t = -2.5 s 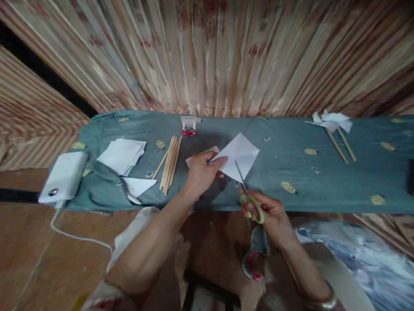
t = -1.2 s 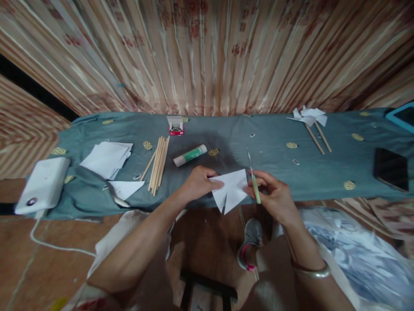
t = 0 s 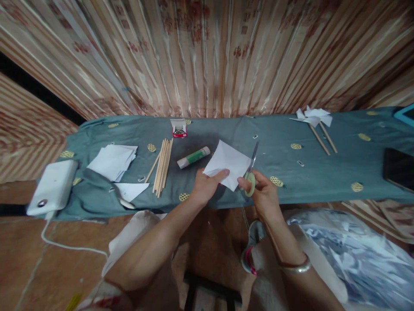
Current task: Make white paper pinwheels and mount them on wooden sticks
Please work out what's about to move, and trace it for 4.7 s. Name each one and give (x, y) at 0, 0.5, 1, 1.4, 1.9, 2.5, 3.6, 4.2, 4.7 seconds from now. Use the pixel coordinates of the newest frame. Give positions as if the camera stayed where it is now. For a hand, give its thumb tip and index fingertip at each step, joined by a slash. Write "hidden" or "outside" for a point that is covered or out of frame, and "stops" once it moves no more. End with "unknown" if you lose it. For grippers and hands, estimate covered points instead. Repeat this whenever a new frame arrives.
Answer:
white paper square: (228, 163) (215, 152) (219, 153) (219, 154) (218, 154) (219, 154) (224, 159) stops
green-handled scissors: (250, 173) (234, 200) (234, 198) (233, 198) (233, 197) stops
left hand: (230, 171)/(225, 170) (219, 159)/(213, 158) (222, 162)/(217, 161) (222, 162)/(218, 160) (221, 161)/(216, 162) (220, 164)/(218, 162) (224, 170)/(220, 168) stops
right hand: (238, 179)/(240, 172) (230, 212)/(222, 200) (230, 209)/(223, 198) (230, 208)/(223, 199) (230, 208)/(225, 199) (230, 207)/(226, 199) stops

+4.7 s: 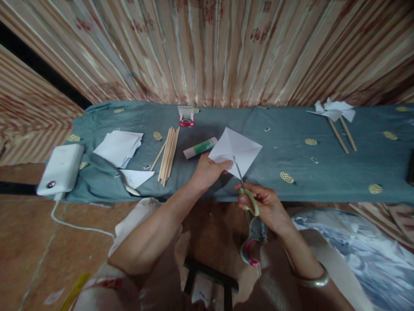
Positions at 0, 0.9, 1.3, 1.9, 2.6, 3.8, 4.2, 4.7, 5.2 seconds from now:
white paper square: (235, 151) (234, 151) (228, 144) (250, 173) (253, 172) (234, 139) (236, 141) (239, 145) (240, 145)
green-handled scissors: (243, 187) (244, 187) (246, 195) (292, 171) (281, 172) (249, 193) (247, 192) stops
left hand: (233, 163)/(229, 160) (233, 163)/(229, 160) (227, 156)/(223, 155) (240, 182)/(234, 183) (249, 168)/(245, 173) (228, 140)/(224, 143) (231, 143)/(228, 147) (235, 146)/(231, 149) (234, 146)/(231, 149)
right hand: (238, 197)/(233, 192) (237, 199)/(235, 192) (239, 206)/(235, 197) (276, 177)/(276, 169) (261, 180)/(265, 172) (247, 206)/(236, 194) (245, 204)/(234, 193) stops

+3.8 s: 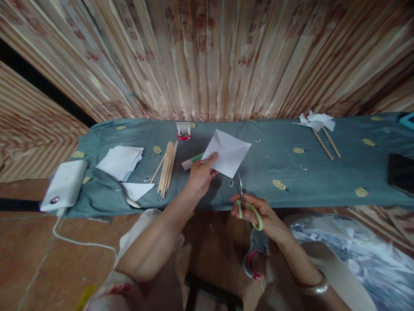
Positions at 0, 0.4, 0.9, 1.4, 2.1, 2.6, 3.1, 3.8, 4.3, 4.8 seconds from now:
white paper square: (227, 152) (229, 154) (232, 157) (233, 157) (233, 157) (232, 156) (231, 156) (234, 159) stops
left hand: (221, 154)/(219, 156) (225, 156)/(222, 159) (228, 158)/(225, 160) (227, 158)/(225, 161) (228, 159)/(227, 161) (227, 159)/(225, 161) (226, 158)/(224, 161) (230, 160)/(228, 163) (231, 161)/(229, 165) (231, 162)/(230, 166)
right hand: (241, 214)/(232, 203) (239, 211)/(230, 202) (239, 210)/(231, 200) (238, 210)/(231, 200) (238, 209)/(231, 200) (236, 209)/(232, 200) (234, 209)/(233, 201) (236, 205)/(234, 200) stops

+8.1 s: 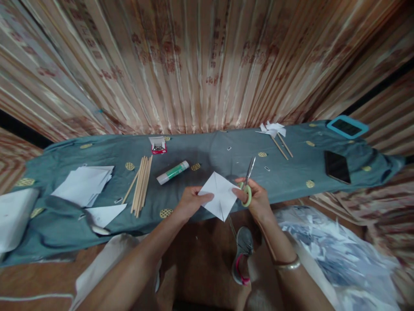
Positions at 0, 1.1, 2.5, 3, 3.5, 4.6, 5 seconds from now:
white paper square: (219, 195) (223, 192) (199, 170) (186, 165) (192, 168) stops
green-handled scissors: (247, 184) (252, 182) (223, 179) (207, 205) stops
left hand: (218, 196)/(215, 196) (208, 193)/(206, 197) (203, 175)/(204, 175) (185, 169)/(185, 169) (190, 172)/(192, 173) stops
right hand: (232, 190)/(236, 183) (237, 187)/(242, 181) (207, 182)/(213, 179) (201, 211)/(198, 207) (201, 215)/(201, 213) (200, 218)/(201, 214) (199, 219)/(201, 213)

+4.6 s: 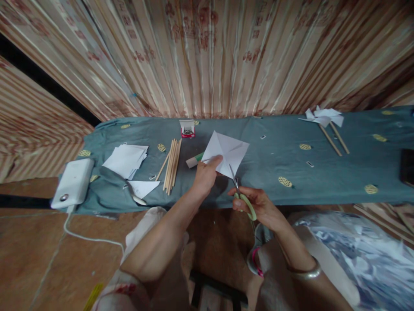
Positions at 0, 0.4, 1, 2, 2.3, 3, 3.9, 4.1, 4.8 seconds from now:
white paper square: (225, 153) (224, 153) (226, 154) (227, 156) (228, 156) (228, 155) (235, 168) (240, 170) (234, 173)
green-handled scissors: (239, 192) (239, 192) (239, 190) (240, 191) (240, 190) (241, 190) (274, 182) (269, 167) (266, 161)
left hand: (224, 158)/(222, 158) (222, 157)/(222, 158) (223, 159)/(223, 160) (225, 160)/(225, 162) (226, 161)/(225, 163) (225, 161)/(226, 163) (238, 176)/(236, 178) (238, 180)/(238, 169) (198, 171)/(204, 168)
right hand: (231, 204)/(230, 200) (231, 205)/(230, 199) (231, 203)/(231, 197) (231, 202)/(232, 196) (231, 204)/(232, 197) (231, 203)/(232, 196) (271, 189)/(277, 183) (266, 175)/(275, 170) (267, 166)/(273, 167)

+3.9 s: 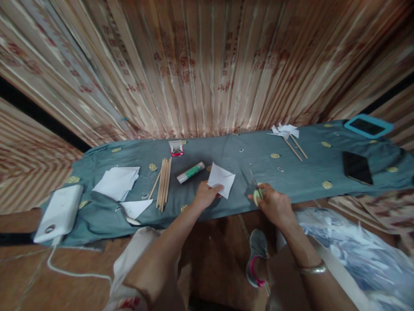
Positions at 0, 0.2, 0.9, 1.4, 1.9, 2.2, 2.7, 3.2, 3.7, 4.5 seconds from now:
green-handled scissors: (255, 188) (249, 176) (247, 171) (246, 169) (246, 169) (246, 169) (246, 169) (246, 169) (246, 169) hidden
green and white glue stick: (192, 172) (192, 172) (192, 172) (192, 172) (192, 172) (192, 171) (220, 171) (232, 168) (233, 166) (242, 162)
white glue stick cap: (182, 178) (182, 178) (182, 178) (182, 178) (182, 178) (184, 179) (205, 180) (194, 176) stops
left hand: (224, 186)/(222, 188) (225, 190)/(224, 180) (189, 185)/(194, 182) (178, 178)/(183, 177) (180, 182)/(179, 173) (188, 183)/(187, 173) (215, 180)/(216, 178) (202, 177)/(200, 176) (202, 177)/(199, 169) (221, 191)/(222, 179)
right hand: (253, 194)/(258, 189) (248, 183)/(255, 178) (248, 175)/(253, 175) (235, 174)/(234, 169) (223, 185)/(222, 179) (223, 183)/(220, 178) (217, 177)/(214, 176) (233, 165)/(230, 171) (229, 166)/(228, 171) (239, 160)/(238, 167)

